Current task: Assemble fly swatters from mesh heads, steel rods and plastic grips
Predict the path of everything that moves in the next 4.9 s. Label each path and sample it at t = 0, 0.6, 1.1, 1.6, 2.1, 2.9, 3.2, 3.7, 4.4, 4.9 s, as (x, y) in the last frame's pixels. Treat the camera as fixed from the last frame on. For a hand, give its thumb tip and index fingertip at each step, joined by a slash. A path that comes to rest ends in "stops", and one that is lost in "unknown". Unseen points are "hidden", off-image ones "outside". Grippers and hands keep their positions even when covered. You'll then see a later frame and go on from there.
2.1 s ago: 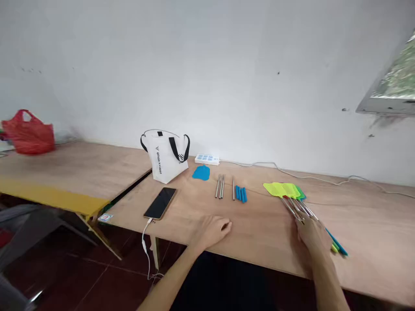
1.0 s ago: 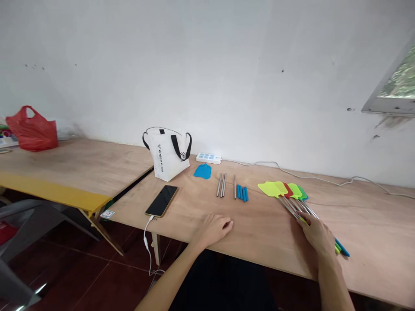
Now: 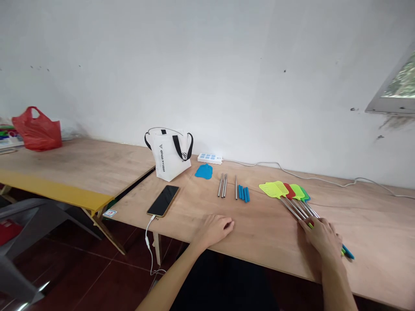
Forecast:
bunch of colorful fly swatters: (301, 209) (303, 210) (306, 211) stops
steel rod: (236, 187) (236, 187) (236, 187) (236, 187) (236, 187) (236, 187) (236, 187) (238, 187) (242, 208) (240, 218)
steel rod: (226, 186) (226, 186) (226, 186) (226, 186) (226, 186) (226, 185) (230, 186) (236, 187) (240, 208) (238, 219)
left hand: (232, 223)/(228, 232) (233, 223)/(227, 232) (233, 223)/(228, 231) (233, 223)/(228, 231) (233, 224)/(227, 232) (237, 204)/(231, 194) (237, 204)/(239, 197) (238, 203)/(240, 196) (242, 233)/(251, 233) (246, 240)/(256, 243)
right hand: (302, 219)/(304, 224) (305, 221)/(309, 222) (307, 221)/(315, 222) (310, 221)/(316, 221) (262, 224)/(260, 213) (258, 225)/(258, 212) stops

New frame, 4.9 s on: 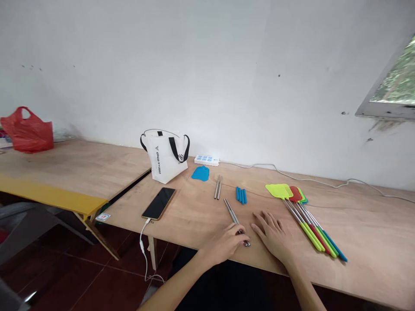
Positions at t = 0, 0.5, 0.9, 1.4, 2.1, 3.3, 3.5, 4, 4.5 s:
steel rod: (236, 220) (236, 226) (221, 223) (221, 216) (222, 213) (214, 235) (214, 231) (217, 228) (219, 227)
steel rod: (234, 221) (234, 228) (219, 224) (219, 217) (220, 216) (212, 238) (213, 234) (216, 231) (218, 230)
blue plastic grip: (245, 196) (245, 198) (259, 205) (254, 214) stops
blue plastic grip: (243, 197) (243, 198) (257, 207) (252, 216) stops
blue mesh swatter head: (201, 174) (201, 174) (201, 174) (201, 174) (201, 173) (199, 174) (201, 175) (203, 190) (205, 193)
blue mesh swatter head: hidden hidden hidden hidden hidden (191, 177) (190, 177) (189, 194) (200, 194)
left hand: (242, 242)/(252, 245) (255, 252)/(254, 246) (242, 232)/(244, 229) (241, 222)/(242, 220) (205, 183)/(208, 177) (206, 179)/(204, 177) (206, 180)/(203, 180) (200, 197)/(203, 197) (209, 198)/(210, 188)
right hand: (254, 226)/(255, 215) (243, 202)/(244, 197) (266, 213)/(262, 206) (262, 222)/(256, 216) (252, 223)/(249, 212) (227, 239)/(219, 231) (229, 235)/(219, 229) (233, 231)/(224, 224) (233, 231)/(224, 224)

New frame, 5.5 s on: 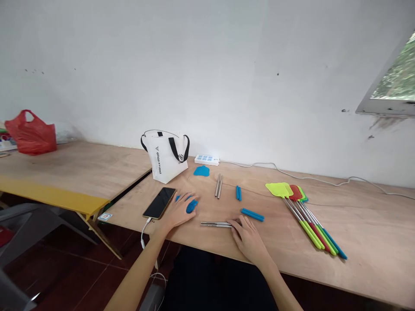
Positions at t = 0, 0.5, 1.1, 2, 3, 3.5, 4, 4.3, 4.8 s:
steel rod: (220, 223) (224, 219) (222, 213) (222, 213) (224, 217) (221, 214) stops
steel rod: (220, 225) (224, 222) (221, 217) (222, 218) (220, 221) stops
blue plastic grip: (253, 213) (253, 213) (251, 213) (250, 213) (252, 214) (249, 214) (248, 215) (246, 216) (239, 218)
blue plastic grip: (252, 216) (252, 216) (251, 218) (246, 223) (241, 223) (239, 219) (240, 220) stops
left hand: (193, 209)/(199, 198) (226, 223)/(226, 222) (222, 220)/(221, 218) (220, 217)/(219, 218) (223, 219)/(219, 219) (220, 215)/(219, 217) (221, 217)/(221, 218) (222, 217)/(221, 219) (224, 223)/(222, 220)
right hand: (234, 228)/(226, 221) (237, 227)/(230, 220) (252, 218)/(252, 218) (248, 223)/(245, 224) (259, 215)/(255, 215) (258, 215)/(254, 216) (257, 215)/(253, 217) (252, 217)/(247, 218) (246, 221)/(239, 217)

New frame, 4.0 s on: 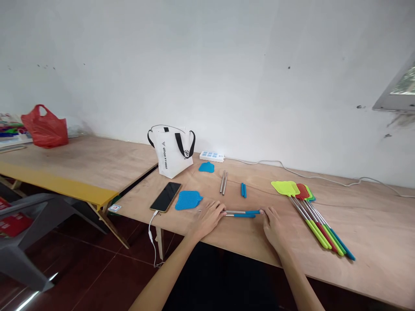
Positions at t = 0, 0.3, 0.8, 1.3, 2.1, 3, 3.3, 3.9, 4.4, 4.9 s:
blue plastic grip: (254, 212) (251, 213) (244, 214) (243, 214) (244, 209) (246, 211) stops
left hand: (225, 213)/(225, 214) (227, 213)/(226, 215) (229, 218)/(227, 216) (220, 216)/(229, 215) (220, 212)/(227, 210) (221, 213)/(227, 213) (218, 213)/(228, 212) (220, 210)/(228, 208) (189, 207)/(186, 196) (195, 216)/(195, 193)
right hand: (262, 212)/(258, 214) (257, 214)/(251, 215) (251, 217)/(244, 213) (249, 219)/(242, 214) (249, 219)/(243, 214) (249, 218)/(244, 216) (249, 219)/(245, 216) (252, 218)/(245, 213) (247, 222)/(241, 218) (247, 221)/(241, 219)

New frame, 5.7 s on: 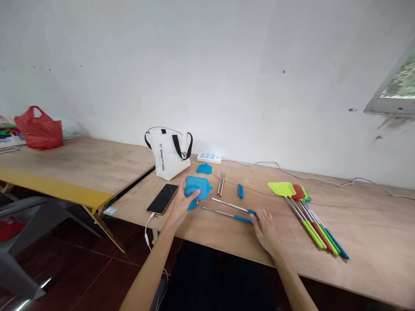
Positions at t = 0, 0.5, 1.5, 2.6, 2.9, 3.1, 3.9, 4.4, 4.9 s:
steel rod: (232, 206) (219, 220) (232, 196) (227, 204) (226, 204) (225, 204) (225, 204) (225, 206) (230, 221)
steel rod: (221, 213) (217, 223) (219, 216) stops
blue plastic grip: (254, 213) (239, 228) (253, 214) hidden hidden hidden hidden hidden (267, 231)
blue mesh swatter head: (198, 187) (194, 188) (195, 185) (197, 190) (196, 190) (195, 190) (195, 191) (193, 193) (204, 206)
left hand: (200, 190)/(188, 174) (197, 188)/(185, 176) (197, 187)/(187, 173) (199, 192)/(191, 176) (198, 191)/(190, 176) (198, 192)/(190, 176) (197, 192)/(190, 176) (196, 195)/(189, 176) (205, 213)/(205, 192)
right hand: (252, 216)/(246, 212) (242, 227)/(233, 223) (249, 214)/(244, 207) (242, 218)/(237, 220) (242, 217)/(238, 219) (242, 217)/(237, 219) (242, 217)/(237, 218) (243, 218)/(237, 214) (238, 222)/(231, 219)

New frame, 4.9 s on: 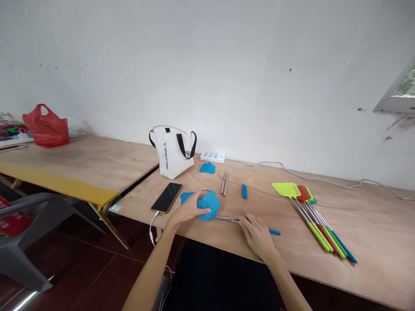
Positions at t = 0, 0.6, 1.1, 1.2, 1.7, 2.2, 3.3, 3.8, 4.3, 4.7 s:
steel rod: (233, 220) (236, 217) (245, 224) (247, 223) (252, 226) (248, 219) (234, 209) stops
steel rod: (224, 218) (224, 218) (229, 223) (229, 224) (230, 230) (223, 226) (229, 212) (231, 211) (236, 212) (238, 200)
blue plastic grip: (271, 232) (275, 235) (282, 238) (284, 239) (287, 240) (281, 231) (263, 217) stops
blue plastic grip: hidden hidden (241, 227) (242, 228) (244, 236) (243, 236) (248, 224) (248, 222) (250, 219) (254, 217)
blue mesh swatter head: (208, 205) (210, 202) (216, 207) (218, 206) (224, 212) (219, 206) (206, 201) stops
blue mesh swatter head: (189, 200) (189, 200) (189, 200) (189, 200) (189, 200) (189, 200) (188, 198) (188, 207) (184, 200) (199, 195)
left hand: (209, 212)/(209, 191) (215, 206)/(210, 203) (222, 213)/(217, 213) (225, 214)/(221, 212) (233, 216)/(228, 214) (225, 209)/(221, 209) (195, 202)/(195, 194) (190, 214)/(186, 200) (179, 198)/(181, 183) (202, 189)/(197, 194)
right hand: (242, 222)/(235, 219) (243, 220)/(239, 221) (241, 222)/(238, 221) (241, 222)/(239, 222) (245, 222)/(242, 227) (244, 218)/(244, 212) (244, 219)/(242, 221) (246, 218)/(244, 221) (248, 217)/(246, 220) (252, 215)/(246, 210)

